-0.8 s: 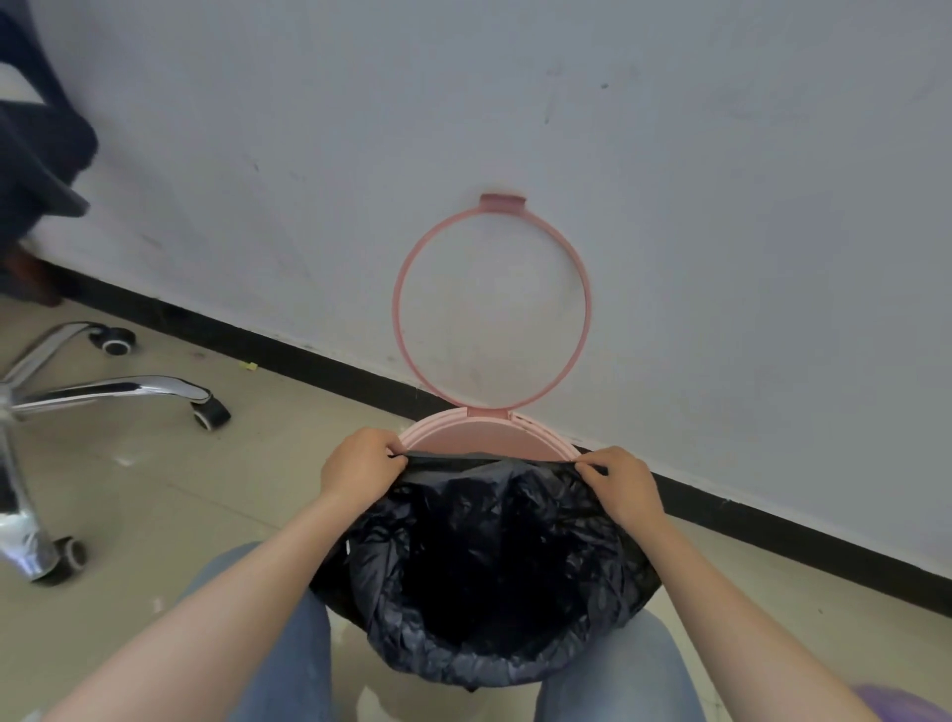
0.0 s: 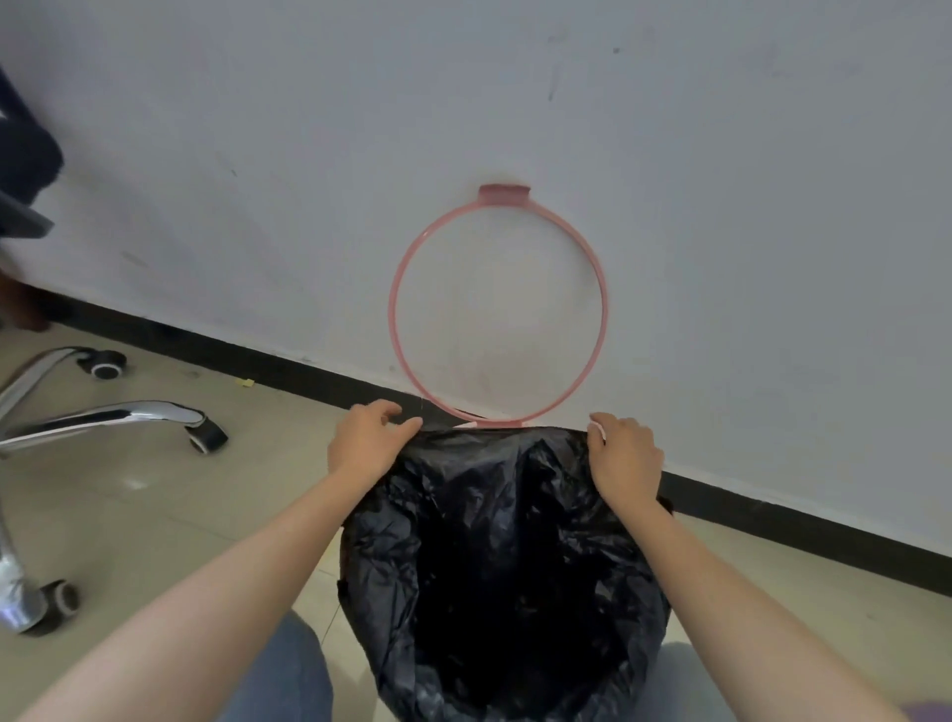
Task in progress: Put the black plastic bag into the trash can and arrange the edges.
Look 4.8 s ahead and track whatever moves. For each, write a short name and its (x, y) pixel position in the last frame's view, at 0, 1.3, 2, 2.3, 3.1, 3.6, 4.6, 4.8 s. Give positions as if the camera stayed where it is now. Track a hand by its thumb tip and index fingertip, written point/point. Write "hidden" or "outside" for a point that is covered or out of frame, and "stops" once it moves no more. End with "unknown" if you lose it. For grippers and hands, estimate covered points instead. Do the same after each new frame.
black plastic bag: (506, 573) (502, 594) (504, 587) (504, 582) (511, 594) (513, 590) (508, 588) (505, 592)
left hand: (415, 416)/(399, 412) (439, 482)/(421, 440) (472, 486)/(442, 424) (472, 462)/(433, 412) (405, 545)/(392, 455) stops
right hand: (597, 425)/(594, 419) (487, 555)/(474, 501) (549, 479)/(558, 430) (545, 461)/(557, 426) (484, 556)/(487, 540) (470, 561)/(452, 506) (582, 615)/(582, 561) (540, 612)/(536, 573)

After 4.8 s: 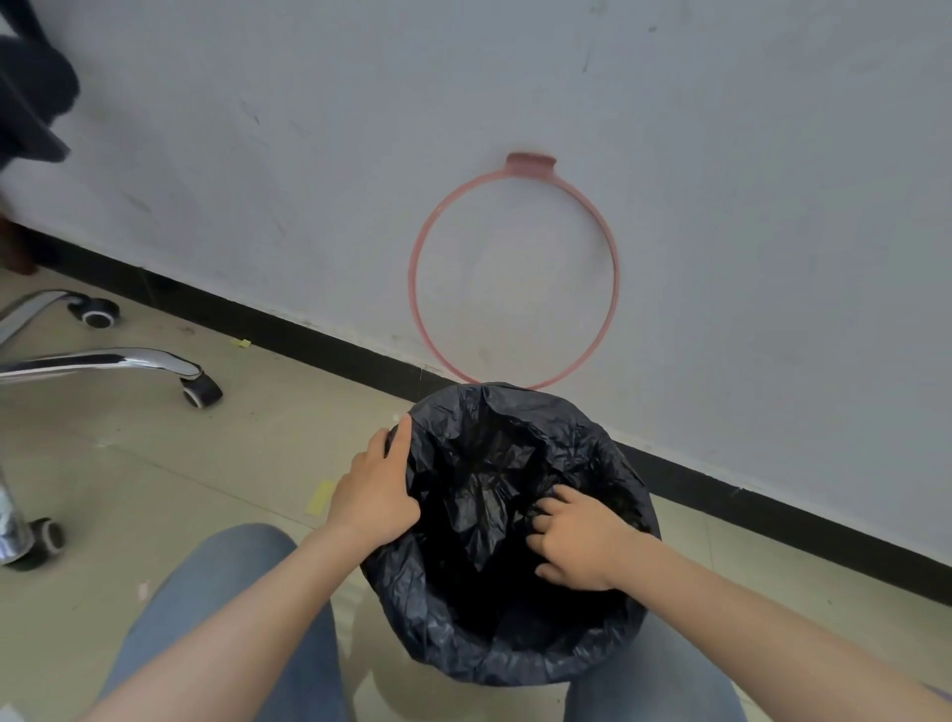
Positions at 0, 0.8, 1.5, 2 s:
pink trash can ring: (515, 280) (515, 280) (526, 275) (535, 505)
left hand: (408, 494)/(403, 406) (406, 495)/(405, 407) (409, 495)/(406, 406) (373, 440)/(400, 423)
right hand: (535, 562)/(531, 529) (531, 404)/(519, 400) (657, 293)/(615, 308) (633, 511)/(602, 515)

